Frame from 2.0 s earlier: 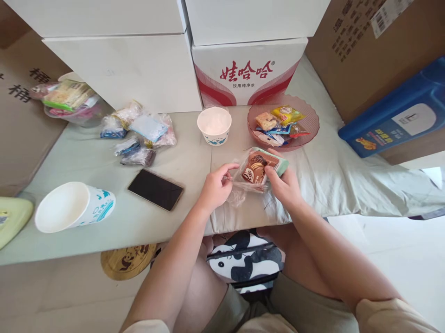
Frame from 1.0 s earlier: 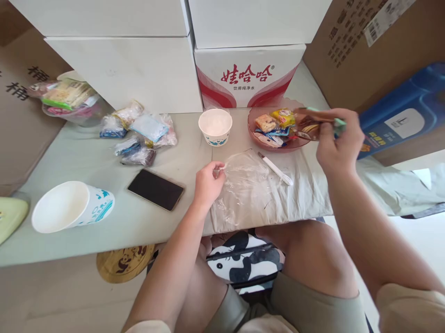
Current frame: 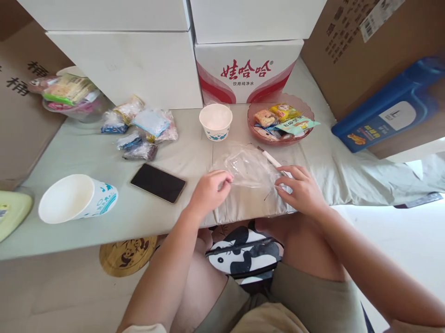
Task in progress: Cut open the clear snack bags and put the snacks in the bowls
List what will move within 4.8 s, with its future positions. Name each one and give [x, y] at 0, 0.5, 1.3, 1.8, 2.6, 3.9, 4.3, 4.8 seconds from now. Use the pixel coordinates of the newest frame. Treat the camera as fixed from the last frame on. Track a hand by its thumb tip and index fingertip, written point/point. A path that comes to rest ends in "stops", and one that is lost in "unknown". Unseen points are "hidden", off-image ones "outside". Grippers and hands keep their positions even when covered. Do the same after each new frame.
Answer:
clear plastic snack bag: [250, 171] [263, 178] [257, 175] [272, 165] [260, 198] [257, 231] [253, 221] [259, 202]
left hand: [227, 182]/[234, 185] [228, 177]/[226, 177] [218, 157]/[210, 153] [216, 192]/[211, 192] [221, 196]/[221, 192] [239, 204]/[241, 201] [238, 205]/[237, 209] [242, 210]/[244, 203]
right hand: [278, 186]/[275, 188] [312, 174]/[307, 179] [308, 161]/[315, 151] [321, 188]/[318, 192] [303, 194]/[302, 183] [271, 211]/[264, 204] [268, 209]/[267, 193] [262, 211]/[266, 206]

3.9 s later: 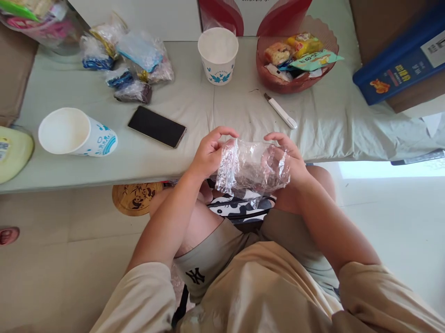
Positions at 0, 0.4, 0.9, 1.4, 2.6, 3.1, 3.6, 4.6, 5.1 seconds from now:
clear plastic snack bag: [252, 167] [249, 160] [256, 140] [262, 155] [239, 130] hidden hidden hidden hidden
blue snack packet: [140, 51] [140, 51] [140, 51] [140, 51] [140, 51] [140, 51] [140, 51] [238, 119] [244, 133]
clear plastic snack bag: [142, 52] [142, 52] [142, 52] [142, 52] [142, 52] [142, 52] [142, 52] [239, 121] [246, 136]
left hand: [236, 142]/[238, 142] [235, 142]/[234, 148] [239, 146]/[241, 144] [233, 135]/[236, 145] [227, 123]/[225, 119] [209, 104]/[210, 107] [205, 101]/[204, 106] [240, 107]/[238, 104] [250, 133]/[245, 121]
right hand: [268, 146]/[261, 144] [264, 148]/[266, 138] [259, 148]/[263, 148] [286, 143]/[274, 152] [241, 129]/[246, 126] unknown

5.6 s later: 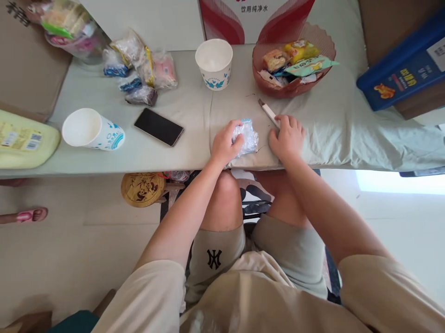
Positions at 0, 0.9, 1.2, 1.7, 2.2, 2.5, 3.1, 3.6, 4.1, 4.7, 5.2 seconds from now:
blue snack packet: [244, 138] [238, 130] [238, 129] [245, 143] [244, 139] [240, 138] [235, 141] [240, 140] [246, 144] [256, 137] [305, 95]
clear plastic snack bag: [246, 140] [242, 134] [242, 131] [238, 138] [236, 137] [228, 136] [239, 150] [235, 147] [234, 148] [239, 144] [231, 134]
white craft knife: [270, 115] [254, 143] [287, 144] [297, 119] stops
left hand: [241, 137]/[244, 128] [241, 138]/[228, 117] [237, 136]/[229, 118] [218, 121]/[223, 131] [216, 119]/[215, 121] [198, 116]/[203, 119] [223, 155]/[225, 140] [223, 137]/[223, 144] [224, 131]/[223, 138] [224, 132]/[223, 135] [195, 120]/[195, 122]
right hand: [275, 132]/[275, 121] [265, 152]/[257, 145] [295, 153]/[289, 146] [252, 149]/[246, 135] [276, 140]/[271, 137] [267, 143]/[260, 144] [246, 155]/[244, 157] [246, 148]/[243, 147] [240, 160]/[242, 138] [261, 145]/[254, 130] [308, 100]/[307, 94]

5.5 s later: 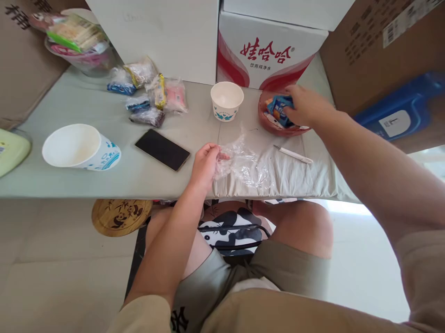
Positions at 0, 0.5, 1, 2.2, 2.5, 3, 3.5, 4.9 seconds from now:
clear plastic snack bag: [243, 165] [242, 163] [244, 161] [246, 158] [246, 157] [237, 161] [242, 166] [257, 176]
left hand: [219, 148]/[220, 152] [226, 159]/[227, 162] [227, 160]/[228, 164] [227, 159]/[227, 162] [227, 158]/[227, 162] [208, 143]/[206, 136] [222, 178]/[223, 182] [220, 165]/[211, 164]
right hand: [284, 106]/[288, 91] [254, 176]/[251, 164] [260, 177]/[255, 169] [261, 176]/[256, 170] [261, 176]/[256, 170] [262, 176]/[257, 167] [264, 189]/[262, 184] [296, 175]/[293, 174]

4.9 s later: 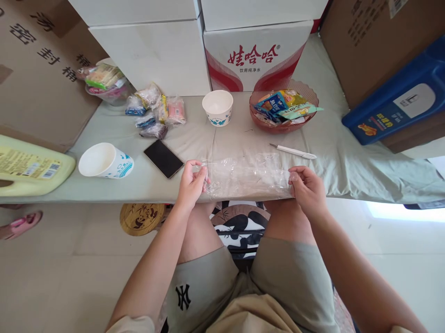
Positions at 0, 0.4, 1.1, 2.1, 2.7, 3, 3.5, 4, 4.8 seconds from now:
clear plastic snack bag: [247, 176] [246, 176] [246, 191] [242, 174] [242, 179] [242, 181] [242, 178] [245, 183] [250, 176]
left hand: [209, 168]/[202, 167] [206, 168]/[198, 164] [216, 174]/[221, 162] [234, 168]/[233, 166] [236, 173]/[236, 168] [236, 174]/[237, 173] [235, 174]/[235, 175] [236, 165]/[232, 166] [234, 157]/[237, 158]
right hand: [291, 173]/[289, 172] [286, 172]/[289, 164] [277, 203]/[271, 185] [246, 173]/[245, 171] [248, 171]/[244, 166] [242, 174]/[241, 168] [242, 173]/[241, 170] [258, 161]/[258, 160] [263, 158]/[265, 161]

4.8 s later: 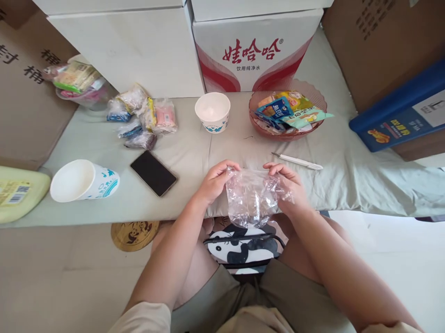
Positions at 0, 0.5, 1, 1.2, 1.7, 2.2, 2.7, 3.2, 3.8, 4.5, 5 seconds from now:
clear plastic snack bag: [254, 195] [247, 185] [248, 180] [246, 179] [246, 177] [245, 180] [243, 181] [248, 182] [229, 165] hidden hidden
left hand: [235, 173]/[238, 173] [236, 179]/[228, 161] [240, 176]/[237, 171] [237, 175]/[234, 170] [232, 175]/[231, 169] [225, 165]/[230, 175] [223, 160]/[227, 173] [217, 166]/[216, 161] [224, 165]/[229, 169] [201, 159]/[201, 166] [200, 167]/[197, 173]
right hand: [268, 175]/[270, 178] [263, 181]/[268, 165] [258, 179]/[260, 181] [258, 180]/[258, 179] [263, 179]/[260, 175] [265, 180]/[261, 182] [262, 180]/[257, 183] [261, 185]/[266, 177] [223, 176]/[233, 164] [178, 103]/[185, 102] [160, 132]/[163, 119]

